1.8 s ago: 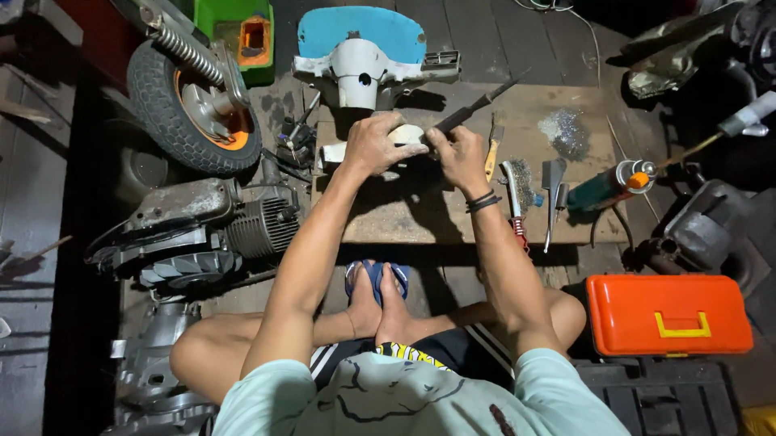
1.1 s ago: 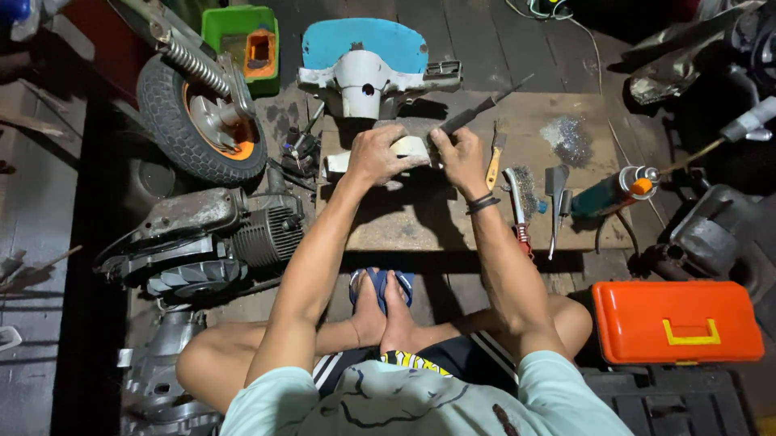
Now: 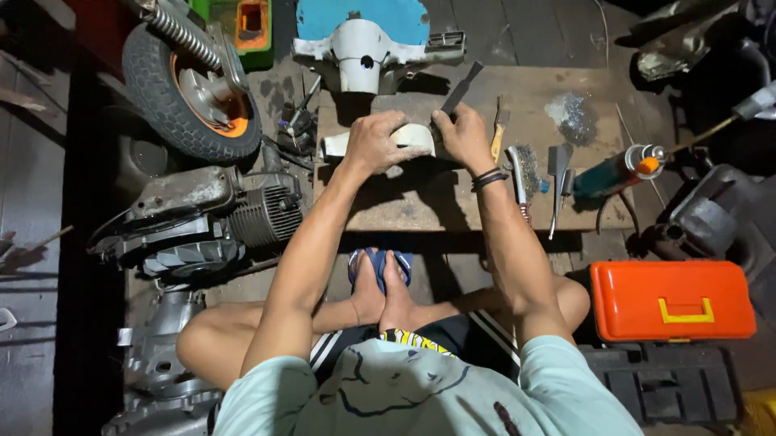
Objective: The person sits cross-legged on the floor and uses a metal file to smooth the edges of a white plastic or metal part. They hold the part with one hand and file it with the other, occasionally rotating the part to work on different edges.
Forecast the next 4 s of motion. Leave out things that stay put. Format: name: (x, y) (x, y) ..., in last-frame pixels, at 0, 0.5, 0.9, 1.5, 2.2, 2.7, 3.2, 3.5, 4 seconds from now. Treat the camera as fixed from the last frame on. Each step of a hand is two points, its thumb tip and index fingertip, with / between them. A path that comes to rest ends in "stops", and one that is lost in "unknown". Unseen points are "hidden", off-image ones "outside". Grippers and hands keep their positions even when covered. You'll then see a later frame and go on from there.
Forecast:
white scooter handlebar cover: (398, 142) (397, 153) (402, 145) (401, 149) (399, 153) stops
dark metal file: (461, 90) (517, 110) (512, 144) (506, 151) (479, 162) (469, 166) (455, 163) (439, 174) (475, 162)
left hand: (425, 150)/(402, 132) (425, 166)/(404, 148) (437, 176)/(424, 149) (430, 192)/(408, 180) (418, 204)/(403, 201) (413, 206)/(402, 206) (409, 204)/(403, 208) (412, 200)/(405, 209) (417, 208)/(404, 206)
right hand: (437, 111)/(442, 119) (474, 111)/(468, 120) (479, 126)/(479, 120) (476, 131)/(477, 134) (444, 168)/(453, 166) (429, 180)/(437, 176) (420, 184)/(428, 179) (415, 187)/(423, 184) (441, 160)/(445, 157)

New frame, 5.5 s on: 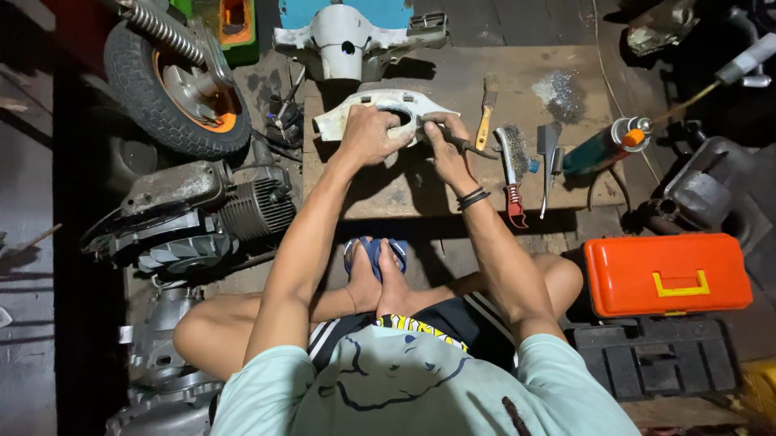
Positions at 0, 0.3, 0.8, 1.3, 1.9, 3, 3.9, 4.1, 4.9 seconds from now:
dark metal file: (458, 142) (451, 147) (428, 169) (423, 166) (418, 172) (434, 166) (433, 165) (431, 171) (424, 168)
left hand: (413, 139)/(394, 138) (413, 140)/(396, 134) (405, 141)/(392, 128) (401, 141)/(391, 112) (396, 141)/(386, 115) (406, 124)/(377, 110) (416, 130)/(392, 112) stops
right hand: (428, 119)/(425, 116) (429, 123)/(424, 117) (409, 140)/(413, 133) (409, 136)/(413, 130) (409, 143)/(404, 126) (424, 139)/(422, 120) (428, 135)/(426, 117) (426, 143)/(422, 120) (427, 147)/(420, 113)

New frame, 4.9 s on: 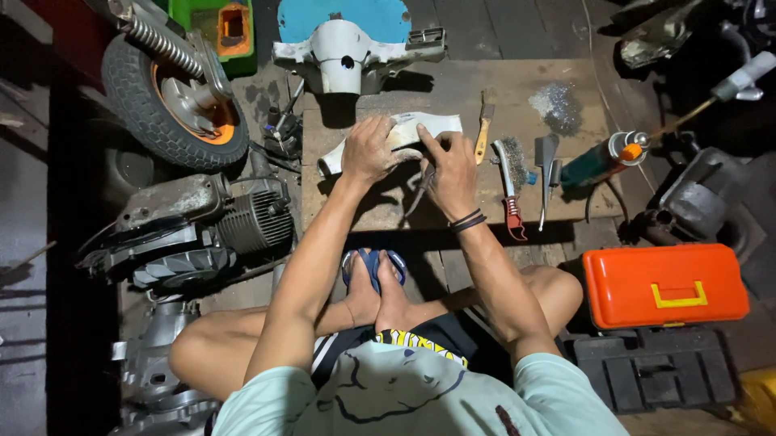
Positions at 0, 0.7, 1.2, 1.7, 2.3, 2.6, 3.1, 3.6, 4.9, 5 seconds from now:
dark metal file: (424, 183) (437, 164) (464, 144) (491, 134) (478, 130) (474, 126) (478, 121) (475, 115) (450, 85) (449, 91)
left hand: (418, 150)/(394, 129) (417, 157)/(393, 127) (420, 146)/(420, 130) (418, 142)/(410, 136) (419, 147)/(406, 124) stops
right hand: (428, 162)/(421, 129) (441, 147)/(435, 129) (447, 139)/(452, 132) (475, 125)/(477, 121) (447, 123)/(447, 127) (446, 126)/(449, 132) (439, 125)/(449, 127) (437, 118)/(445, 129) (421, 117)/(429, 117) (418, 125)/(427, 124)

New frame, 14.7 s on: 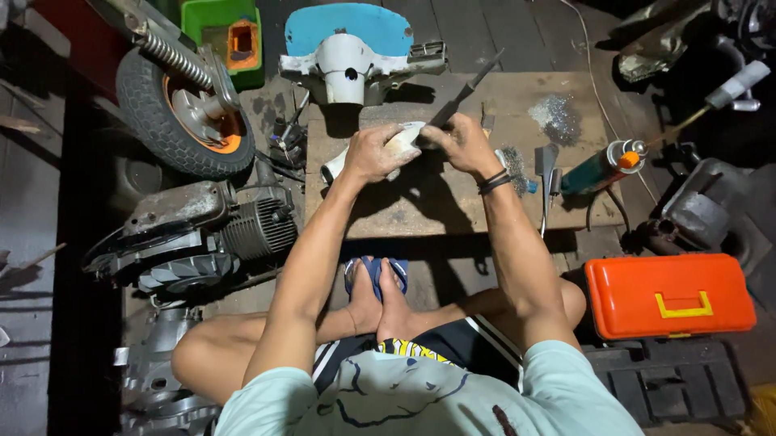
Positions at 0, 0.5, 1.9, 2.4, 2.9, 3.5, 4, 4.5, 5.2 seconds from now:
dark metal file: (457, 101) (456, 100) (445, 97) (436, 97) (434, 100) (436, 95) (438, 100) (433, 99) (440, 98)
right hand: (424, 128)/(426, 132) (425, 127)/(426, 129) (415, 132)/(422, 132) (410, 135)/(418, 132) (410, 127)/(420, 131) (416, 125)/(429, 125) (417, 132)/(427, 131) stops

